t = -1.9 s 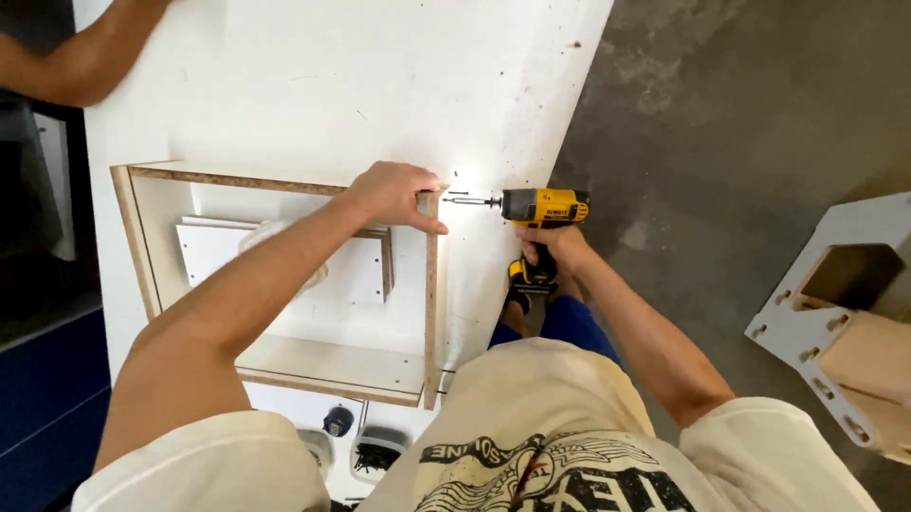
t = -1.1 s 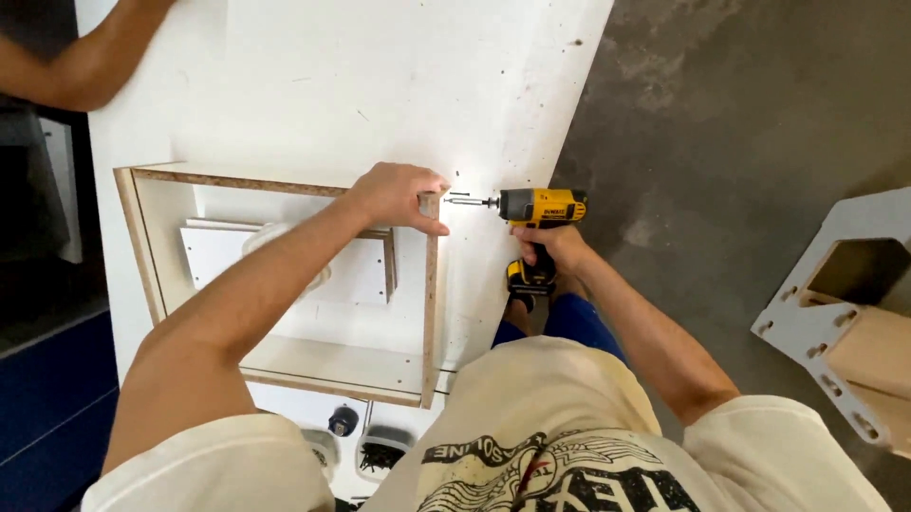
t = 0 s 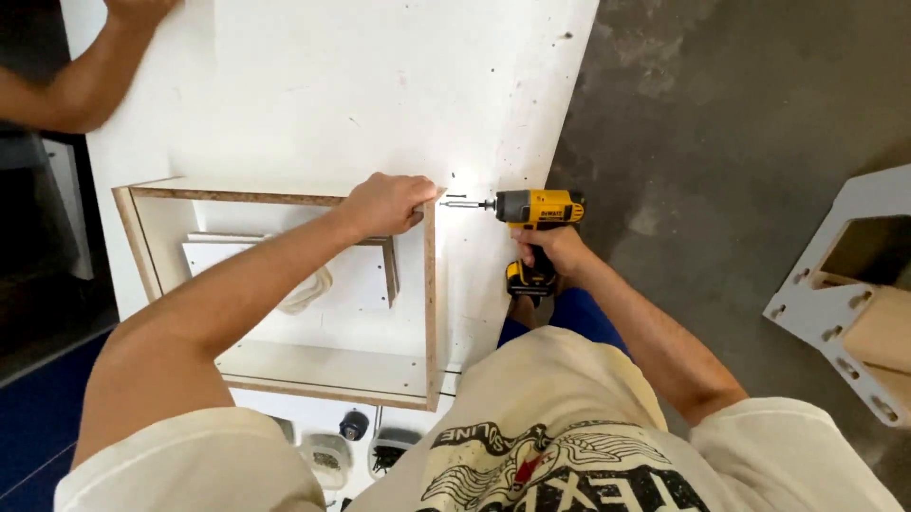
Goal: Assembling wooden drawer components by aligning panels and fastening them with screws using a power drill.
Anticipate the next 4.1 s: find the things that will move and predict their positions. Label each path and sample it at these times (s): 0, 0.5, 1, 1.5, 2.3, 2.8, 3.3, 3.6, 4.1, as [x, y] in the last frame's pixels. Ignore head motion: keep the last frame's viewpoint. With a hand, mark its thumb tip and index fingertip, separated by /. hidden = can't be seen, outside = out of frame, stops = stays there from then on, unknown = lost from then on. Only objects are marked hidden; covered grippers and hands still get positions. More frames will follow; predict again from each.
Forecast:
yellow and black cordless drill: [539, 210] [531, 245] [576, 237] [572, 238] [571, 237] [564, 235] [557, 234] [555, 232] [549, 230]
white wooden drawer frame: [283, 290] [284, 291] [293, 303] [305, 307] [308, 311] [304, 306] stops
silver screwdriver bit: [464, 205] [459, 211] [503, 213] [504, 221] [503, 222] [496, 220] [491, 218] [487, 217] [482, 216]
left hand: [416, 215]/[428, 203] [418, 216]/[431, 197] [419, 218]/[436, 202] [426, 228]/[444, 214] stops
right hand: [511, 232]/[525, 242] [493, 257]/[506, 283] [544, 252]/[546, 261] [544, 253]/[542, 257] [541, 248]/[551, 259] [534, 248]/[540, 258] [529, 248]/[530, 255] [528, 246]/[531, 255] [521, 245]/[523, 253]

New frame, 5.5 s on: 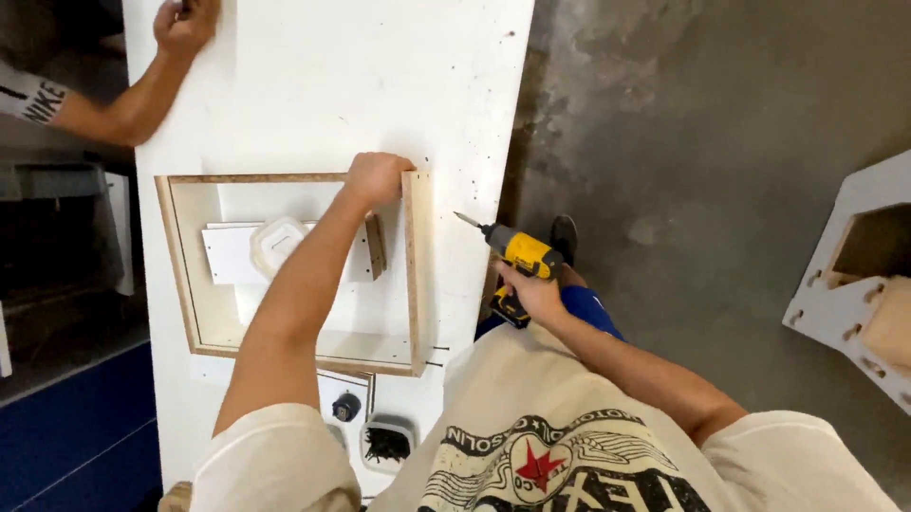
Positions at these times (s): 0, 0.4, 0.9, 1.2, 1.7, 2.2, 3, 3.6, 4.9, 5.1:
yellow and black cordless drill: [524, 255] [556, 239] [552, 276] [548, 352] [532, 385] [526, 381] [527, 367] [525, 356] stops
white wooden drawer frame: [296, 269] [294, 264] [292, 284] stops
silver screwdriver bit: [467, 219] [487, 213] [478, 254] [475, 317] [462, 360] [462, 366] [464, 356] stops
left hand: [397, 187]/[413, 177] [384, 180]/[376, 156] [422, 378]/[421, 329] [417, 365]/[433, 333] [420, 360]/[430, 334] [422, 356]/[429, 334] [421, 359]/[426, 339] [422, 358]/[427, 341] [425, 355]/[434, 329] [425, 355]/[434, 328]
right hand: [499, 265]/[509, 289] [531, 253]/[547, 282] [525, 288]/[543, 314] [517, 355]/[531, 381] [503, 395]/[518, 421] [498, 390]/[513, 404] [501, 378]/[520, 402] [502, 371]/[516, 380] stops

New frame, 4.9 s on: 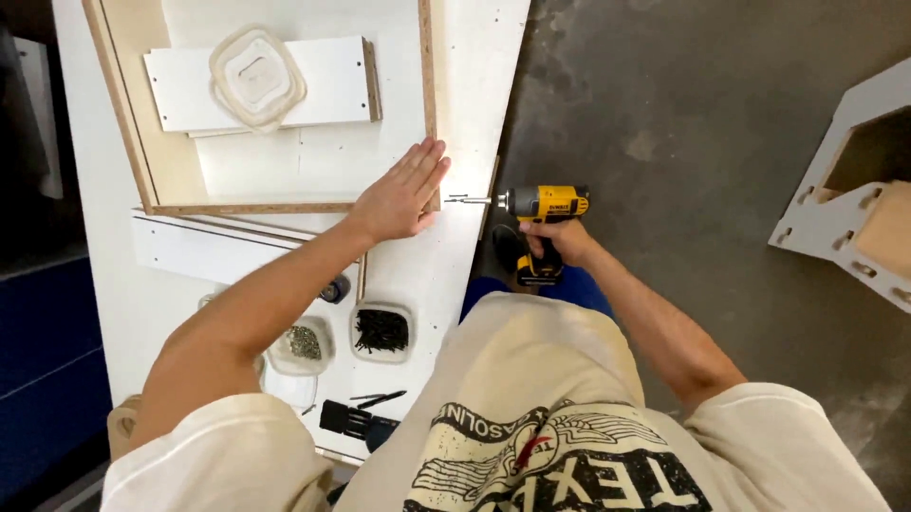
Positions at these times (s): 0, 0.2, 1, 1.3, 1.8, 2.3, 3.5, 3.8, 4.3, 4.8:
yellow and black cordless drill: [548, 205] [549, 203] [543, 200] [542, 198] [541, 198] [530, 224] [563, 213] [564, 204] [558, 200] [553, 196]
white wooden drawer frame: [268, 92] [267, 89] [270, 86] [270, 85] [268, 82] [268, 93] [286, 92] stops
silver screwdriver bit: [475, 201] [477, 200] [471, 195] [469, 195] [468, 194] [464, 204] [501, 202] [501, 198] [495, 196] [491, 192]
left hand: [436, 206]/[452, 160] [435, 207]/[452, 160] [433, 205]/[452, 158] [435, 206]/[452, 158] [435, 204]/[451, 157] [440, 206]/[445, 154] [437, 208]/[418, 201] stops
right hand: [519, 223]/[538, 237] [521, 224]/[537, 235] [511, 223]/[529, 232] [511, 223]/[527, 232] [508, 221]/[528, 234] [521, 228]/[525, 216] [530, 225]/[542, 234] [529, 218]/[544, 227] stops

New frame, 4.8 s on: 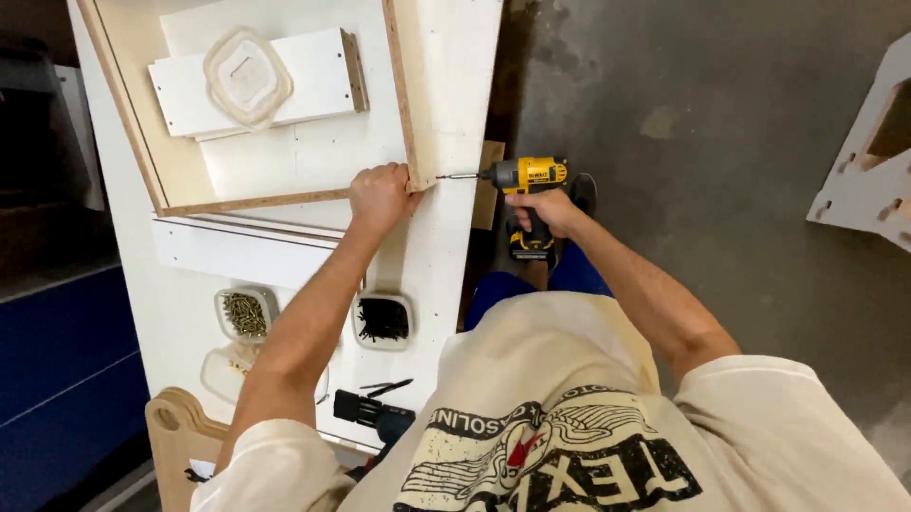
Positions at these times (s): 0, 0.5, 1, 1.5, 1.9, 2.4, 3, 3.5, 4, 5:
yellow and black cordless drill: [530, 176] [521, 178] [521, 175] [518, 182] [507, 246] [534, 153] outside outside stops
white wooden drawer frame: [258, 88] [259, 89] [260, 86] [259, 93] [255, 97] [251, 95] [256, 75] [243, 65] [254, 67] [46, 42]
silver screwdriver bit: [463, 175] [455, 178] [454, 175] [453, 179] [453, 212] [483, 79] outside outside stops
left hand: [422, 191]/[400, 190] [423, 189]/[401, 189] [416, 194]/[401, 187] [416, 195]/[401, 186] [419, 197]/[399, 187] [425, 191]/[407, 176] [425, 181]/[408, 165] [397, 186]/[359, 189] [401, 160]/[380, 184] [62, 281]/[74, 233]
right hand: [502, 200]/[519, 209] [496, 200]/[511, 209] [493, 197]/[508, 204] [491, 198]/[507, 211] [494, 249]/[495, 245] [520, 158]/[524, 141] outside outside [422, 28]/[402, 24] outside

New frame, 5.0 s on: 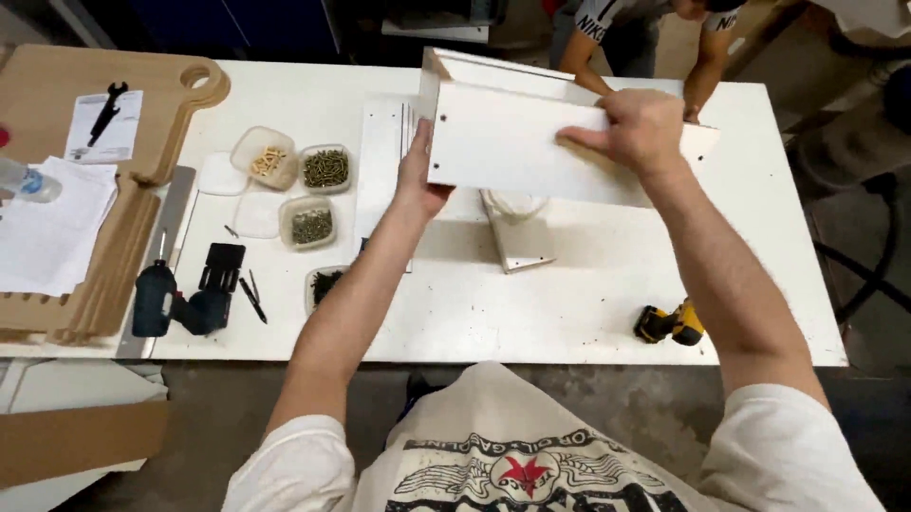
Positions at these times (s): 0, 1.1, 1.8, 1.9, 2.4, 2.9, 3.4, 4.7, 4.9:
yellow and black cordless drill: [683, 324] [683, 324] [683, 324] [683, 324] [683, 324] [696, 330] [469, 398] [377, 356] [379, 362]
white wooden drawer frame: [555, 135] [492, 214] [482, 212] stops
silver screwdriver bit: [719, 267] [719, 267] [719, 267] [719, 267] [719, 267] [688, 271] [390, 382] hidden hidden
left hand: [426, 117]/[449, 120] [461, 83]/[427, 93] [454, 99]/[458, 95] [450, 100]/[455, 93] [391, 262]/[432, 272] [448, 337]/[436, 309] [388, 392]/[386, 353] [288, 314]/[292, 312] [302, 300]/[303, 297]
right hand: [562, 131]/[617, 123] [529, 141]/[527, 155] [521, 158]/[516, 174] [551, 169]/[530, 185] [637, 340]/[695, 348] [664, 328]/[675, 331] [436, 415]/[436, 394] [343, 373]/[353, 379] [348, 377]/[355, 384]

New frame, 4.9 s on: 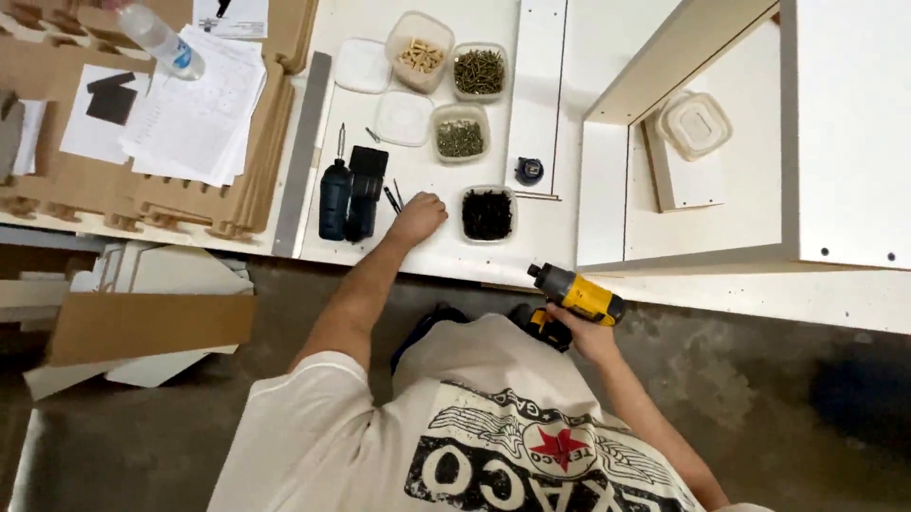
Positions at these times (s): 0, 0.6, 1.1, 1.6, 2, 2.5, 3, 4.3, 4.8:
yellow and black cordless drill: [581, 296] [579, 295] [578, 294] [578, 279] [560, 279] [557, 280] [585, 279] [529, 290] [512, 282]
thin dark drill bit: [397, 192] [406, 176] [424, 186] [448, 178] [460, 193] [478, 204] [501, 206] [468, 252] [456, 251]
left hand: [442, 219]/[443, 217] [398, 185]/[396, 189] [420, 188]/[416, 203] [443, 189]/[445, 197] [482, 200]/[484, 203] [504, 212]/[500, 214] [482, 204]/[458, 166] [459, 238]/[463, 209] [443, 251]/[450, 234]
right hand: [544, 307]/[551, 314] [542, 308]/[552, 317] [542, 309]/[547, 318] [536, 292]/[543, 292] [514, 275]/[525, 267] [526, 271]/[535, 267] [533, 277]/[533, 273] [514, 297]/[516, 288] [504, 298]/[507, 282]

